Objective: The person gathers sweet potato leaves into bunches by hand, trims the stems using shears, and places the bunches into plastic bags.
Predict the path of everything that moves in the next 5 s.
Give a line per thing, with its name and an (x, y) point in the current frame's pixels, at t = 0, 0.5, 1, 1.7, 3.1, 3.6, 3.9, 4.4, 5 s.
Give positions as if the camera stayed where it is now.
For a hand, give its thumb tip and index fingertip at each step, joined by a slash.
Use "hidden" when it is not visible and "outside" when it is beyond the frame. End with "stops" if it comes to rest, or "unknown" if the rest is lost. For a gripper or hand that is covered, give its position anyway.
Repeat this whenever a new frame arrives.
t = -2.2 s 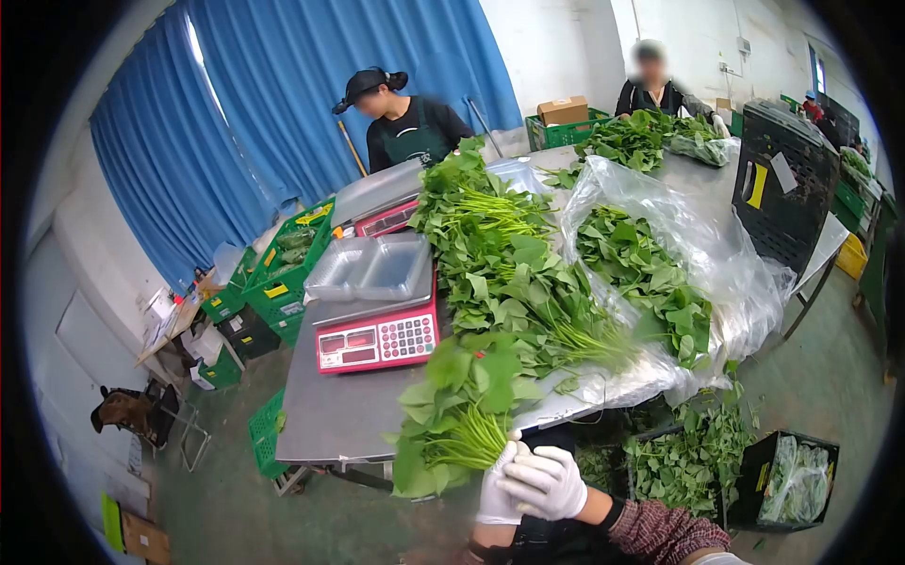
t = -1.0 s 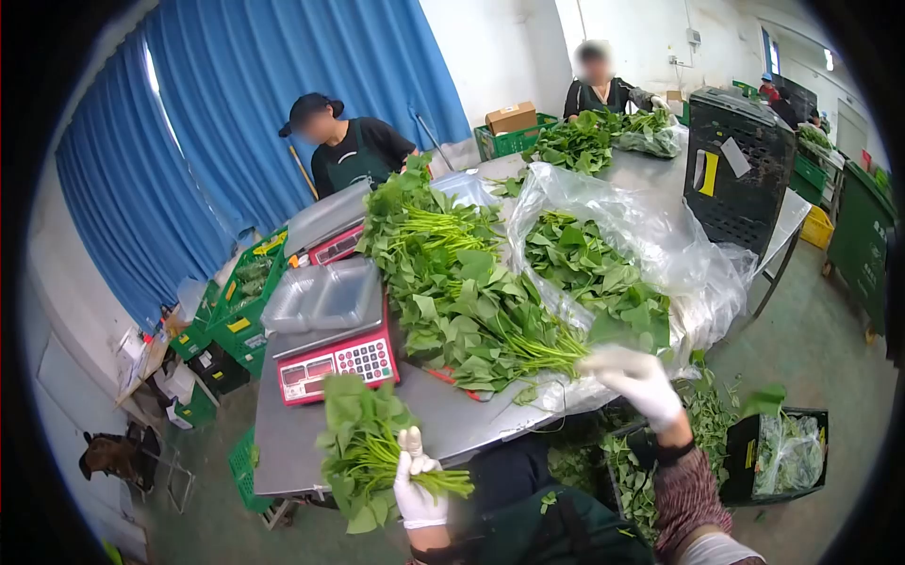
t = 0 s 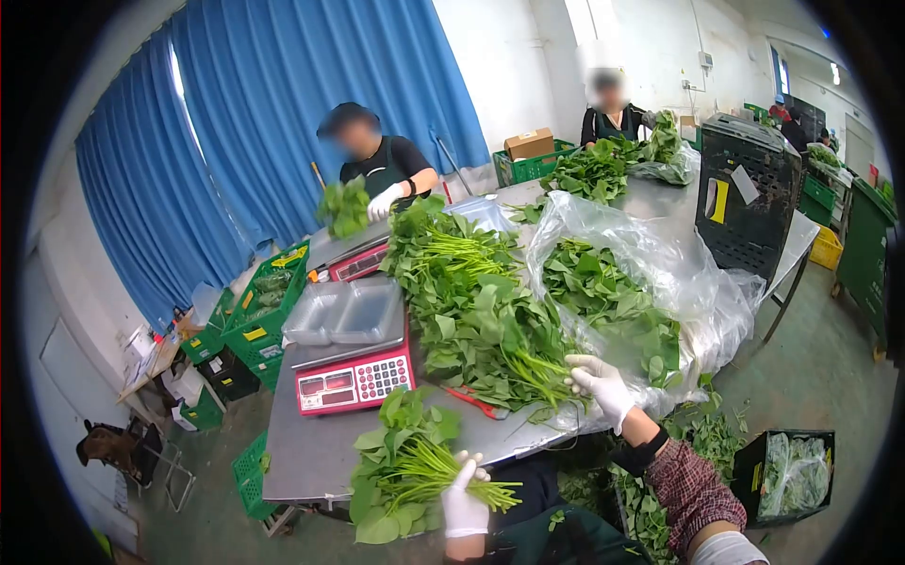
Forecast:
bunch of sweet potato leaves: (410, 469) (446, 453) (444, 457) (430, 429) (424, 411) (401, 418) (398, 433) (391, 441) (449, 445)
sweet potato sprig: (530, 364) (503, 387) (500, 405) (515, 404) hidden hidden hidden hidden hidden
left hand: (471, 465)/(462, 455) (510, 445)/(507, 435) (513, 447)/(504, 440) (486, 418)/(483, 413) (461, 425)/(463, 412) (442, 433)/(439, 424) (443, 438)/(440, 429) (440, 456)/(435, 447) (499, 475)/(497, 467)
right hand: (578, 370)/(571, 359) (564, 423)/(559, 413) (531, 456)/(537, 443) (686, 373)/(671, 366) (682, 386)/(667, 382) (518, 458)/(512, 461) (508, 463)/(509, 454) (515, 444)/(517, 440) (533, 400)/(520, 390)

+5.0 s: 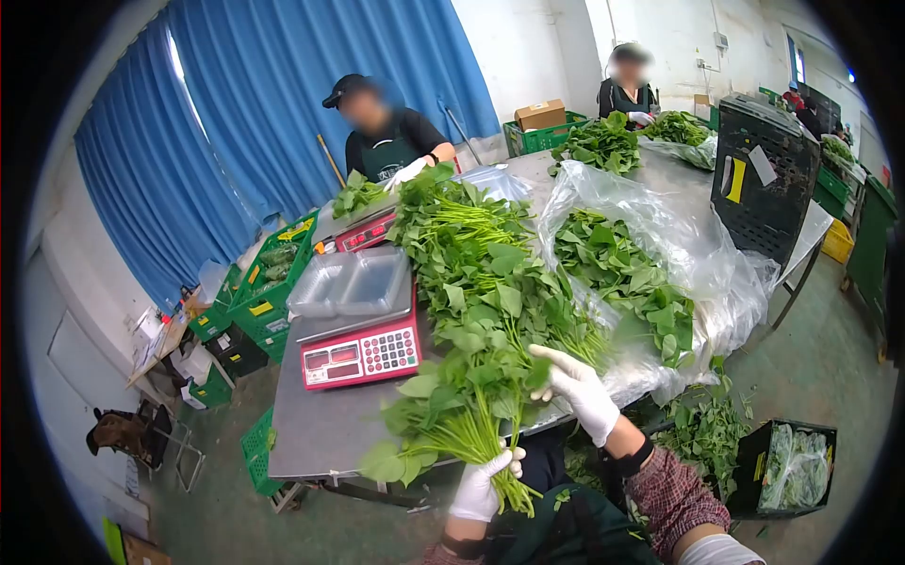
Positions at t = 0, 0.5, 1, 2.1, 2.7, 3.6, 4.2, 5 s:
bunch of sweet potato leaves: (455, 421) (424, 428) (417, 427) (426, 420) (397, 439) (434, 437) (425, 439) (449, 434)
sweet potato sprig: hidden hidden hidden hidden (537, 321) (477, 345) (520, 359) (553, 355)
left hand: (506, 454)/(504, 445) (494, 441)/(483, 434) (489, 439)/(478, 424) (490, 457)/(489, 438) (452, 443)/(450, 440) (517, 433)/(507, 429) (509, 450)/(498, 446) (517, 457)/(513, 450)
right hand: (544, 376)/(531, 365) (515, 456)/(520, 446) (517, 449)/(505, 439) (491, 516)/(475, 477) (581, 368)/(580, 368) (552, 441)/(558, 439) (527, 428)/(529, 419) (525, 442)/(526, 442)

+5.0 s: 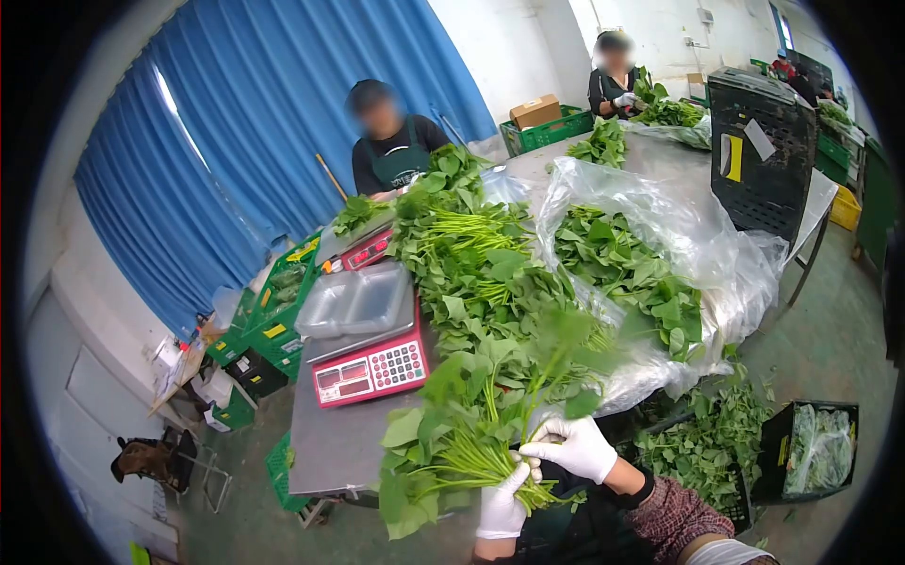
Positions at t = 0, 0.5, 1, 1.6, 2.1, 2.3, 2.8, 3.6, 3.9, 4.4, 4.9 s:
bunch of sweet potato leaves: (452, 445) (485, 435) (429, 431) (436, 441) (447, 445) (448, 444) (439, 442) (419, 453) (439, 453) (442, 438) (439, 467)
sweet potato sprig: (552, 360) (610, 351) hidden hidden hidden hidden hidden hidden hidden hidden hidden
sweet potato sprig: hidden hidden hidden hidden hidden hidden hidden (575, 324) (502, 386) hidden hidden
left hand: (521, 464)/(518, 457) (558, 458)/(553, 445) (484, 438)/(479, 415) (492, 450)/(491, 422) (500, 444)/(505, 412) (510, 443)/(513, 413) (519, 467)/(505, 435) (487, 450)/(478, 444) (526, 453)/(513, 444) (518, 441)/(515, 434) (538, 460)/(516, 447)
right hand: (526, 450)/(529, 450) (576, 457)/(581, 449) (708, 432)/(694, 428) (558, 490)/(555, 479) (671, 459)/(643, 456) (558, 439)/(559, 422) (523, 476)/(520, 464) (589, 379)/(588, 382) (541, 453)/(545, 449) (642, 423)/(636, 428) (525, 452)/(530, 437)

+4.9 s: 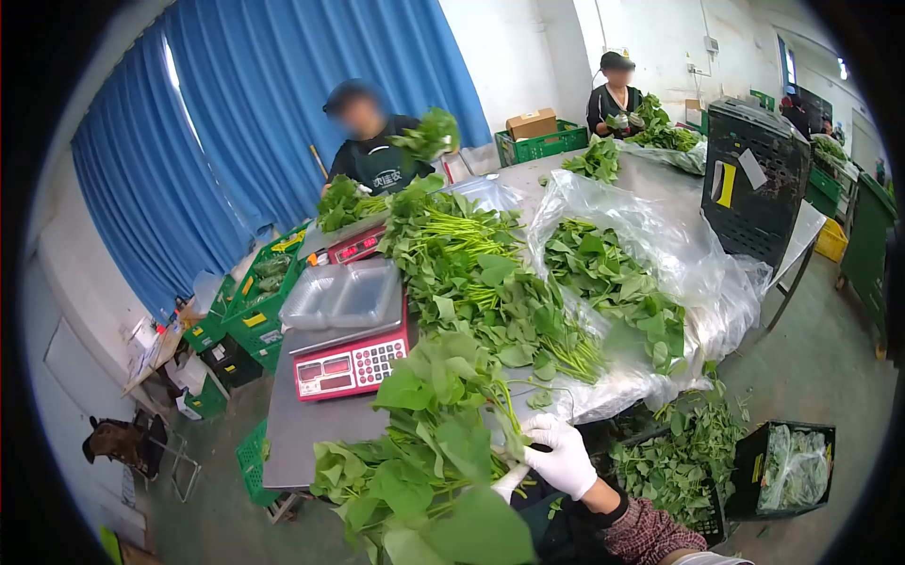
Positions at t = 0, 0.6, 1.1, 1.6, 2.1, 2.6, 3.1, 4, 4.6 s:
bunch of sweet potato leaves: (424, 466) (418, 456) (432, 441) (396, 449) (377, 436) (394, 443) (409, 448) (396, 456) (413, 456)
handful of sweet potato sprigs: hidden hidden hidden hidden (559, 345) (551, 326) (553, 291) (559, 324) hidden
left hand: (524, 462)/(502, 449) (490, 452)/(480, 448) (493, 465)/(490, 456) (443, 471)/(443, 456) (442, 458)/(439, 450) (460, 452)/(446, 442) (479, 456)/(466, 443) (454, 453)/(450, 445) (505, 466)/(488, 448)
right hand: (513, 454)/(518, 439) (534, 468)/(535, 468) (507, 439)/(493, 425) (623, 482)/(610, 494) (605, 489)/(595, 482) (591, 348)/(595, 346) (589, 339)/(574, 343) (651, 426)/(635, 409) (515, 470)/(516, 458)

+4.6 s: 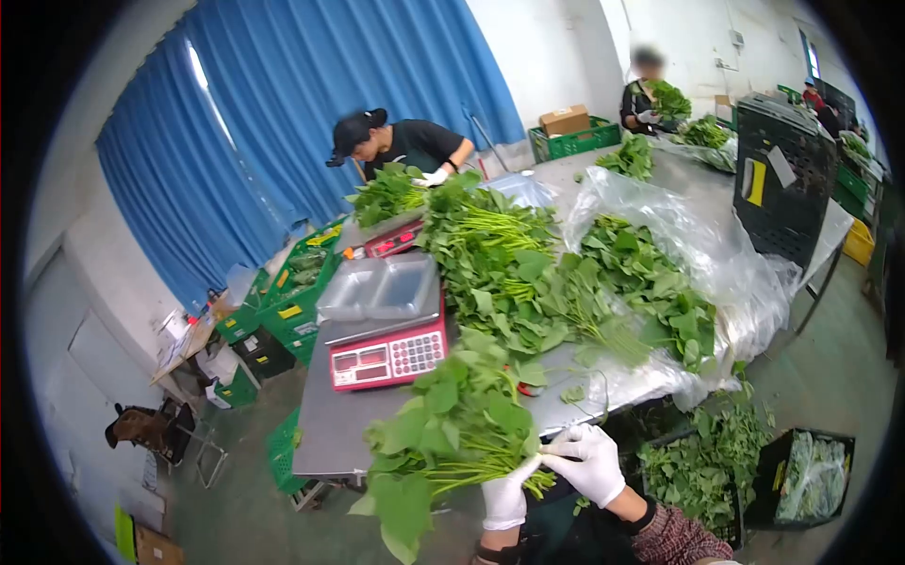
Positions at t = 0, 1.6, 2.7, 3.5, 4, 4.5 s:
bunch of sweet potato leaves: (445, 445) (452, 440) (441, 447) (418, 430) (422, 442) (429, 444)
sweet potato sprig: hidden hidden hidden hidden (590, 318) (579, 281)
left hand: (535, 458)/(520, 440) (509, 456)/(511, 441) (522, 462)/(511, 445) (468, 452)/(471, 431) (478, 450)/(473, 435) (494, 450)/(487, 437)
right hand: (546, 461)/(547, 450) (597, 456)/(592, 453) (522, 449)/(523, 439) (647, 378)/(640, 374) (636, 351)/(637, 348) (644, 323)/(640, 323)

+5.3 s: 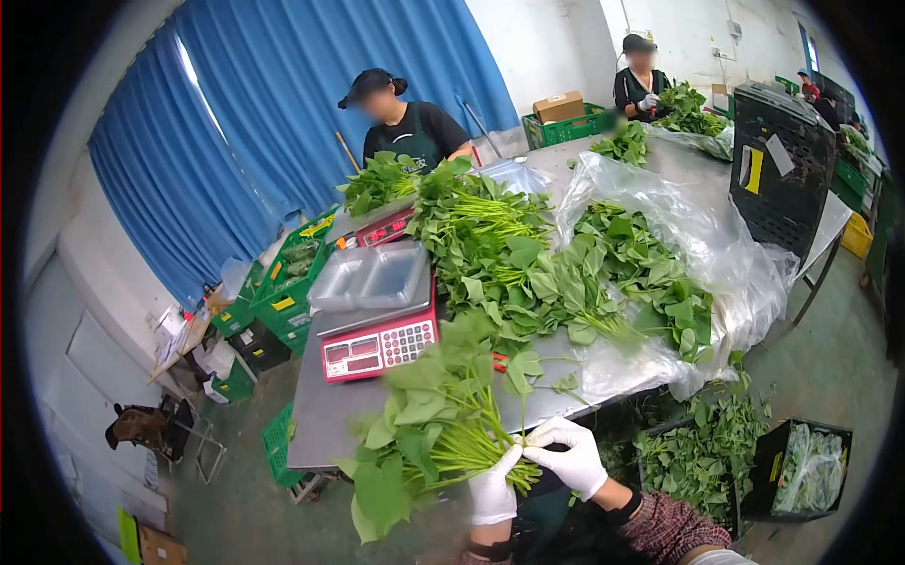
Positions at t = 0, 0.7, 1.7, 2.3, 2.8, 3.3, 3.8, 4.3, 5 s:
bunch of sweet potato leaves: (431, 431) (422, 437) (422, 419) (426, 439) (435, 432) (411, 432) (429, 437) (404, 442) (446, 431)
sweet potato sprig: hidden hidden (596, 307) (596, 291) (502, 371) hidden hidden hidden hidden
left hand: (515, 448)/(500, 431) (522, 453)/(501, 433) (493, 461)/(471, 427) (490, 442)/(492, 436) (515, 452)/(501, 432) (481, 440)/(478, 428) (508, 452)/(505, 441) (483, 443)/(480, 433) (522, 453)/(503, 431)
right hand: (529, 457)/(532, 446) (515, 429)/(517, 410) (651, 339)/(660, 312) (612, 351)/(606, 348) (524, 460)/(528, 452) (673, 404)/(659, 387) (508, 440)/(515, 433) (684, 442)/(694, 408) (517, 444)/(534, 442)

